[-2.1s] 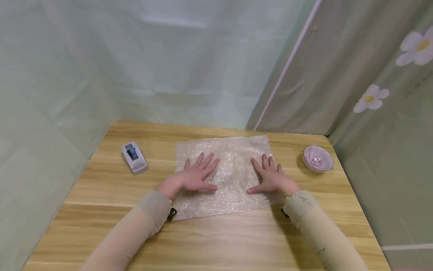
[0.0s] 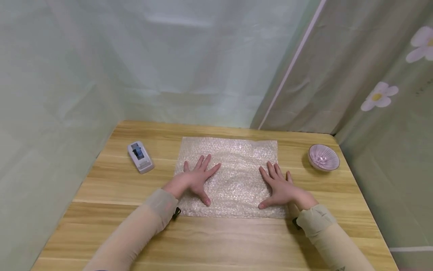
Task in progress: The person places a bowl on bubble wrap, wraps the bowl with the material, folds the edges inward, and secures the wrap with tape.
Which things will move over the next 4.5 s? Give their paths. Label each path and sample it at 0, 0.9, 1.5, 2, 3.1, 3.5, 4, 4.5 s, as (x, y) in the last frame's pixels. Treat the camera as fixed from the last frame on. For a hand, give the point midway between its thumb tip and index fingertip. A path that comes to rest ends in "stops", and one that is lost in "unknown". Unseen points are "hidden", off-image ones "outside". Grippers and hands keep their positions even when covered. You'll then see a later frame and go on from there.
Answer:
right hand: (253, 186) (255, 187) (256, 183) (259, 181) (304, 160) (348, 164) (330, 166) (317, 165)

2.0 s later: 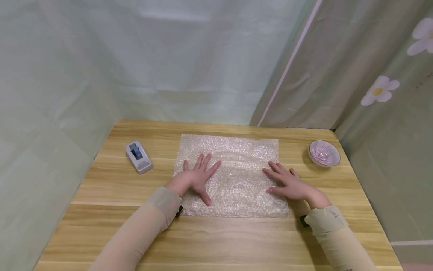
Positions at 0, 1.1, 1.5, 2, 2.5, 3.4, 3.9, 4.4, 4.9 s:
purple striped bowl: (324, 154) (324, 154) (324, 154) (324, 154) (324, 154) (324, 157) (323, 159) (309, 159) (278, 161)
right hand: (260, 179) (304, 157) (349, 160) (330, 162) (318, 161) (315, 166) (314, 167) (299, 169) (274, 170)

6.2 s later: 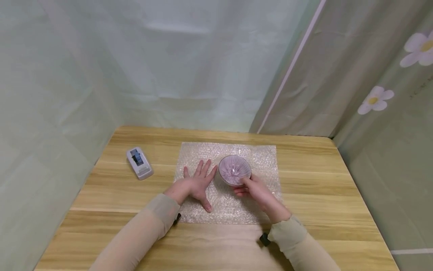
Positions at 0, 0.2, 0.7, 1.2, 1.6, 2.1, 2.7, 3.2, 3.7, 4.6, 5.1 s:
right hand: (231, 180) (229, 180) (227, 180) (227, 180) (227, 179) (242, 182) (270, 223) (274, 209) stops

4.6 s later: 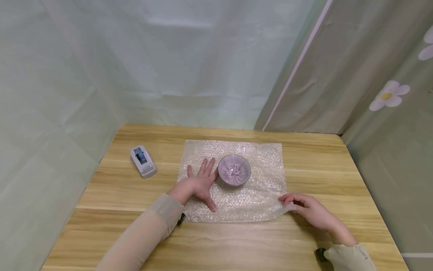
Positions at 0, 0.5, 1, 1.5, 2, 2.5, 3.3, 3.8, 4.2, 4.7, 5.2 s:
right hand: (279, 208) (279, 206) (280, 202) (273, 195) (269, 180) (260, 175) (237, 162) (231, 159) (229, 160) (226, 165) (227, 167)

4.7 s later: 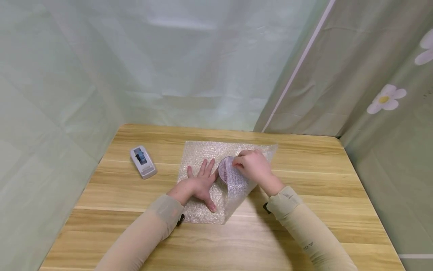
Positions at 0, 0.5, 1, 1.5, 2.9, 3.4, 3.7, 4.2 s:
left hand: (210, 189) (210, 189) (210, 189) (210, 189) (212, 169) (225, 179) (227, 179) (231, 183)
right hand: (226, 166) (226, 168) (228, 174) (227, 176) (226, 176) (228, 176) (231, 176) (232, 177)

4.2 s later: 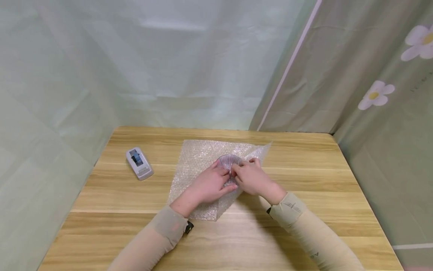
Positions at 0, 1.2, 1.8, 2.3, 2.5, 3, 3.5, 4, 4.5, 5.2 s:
right hand: (227, 176) (229, 174) (256, 149) (262, 147) (261, 150) (264, 151) (265, 151) (266, 150) (267, 147) (252, 149)

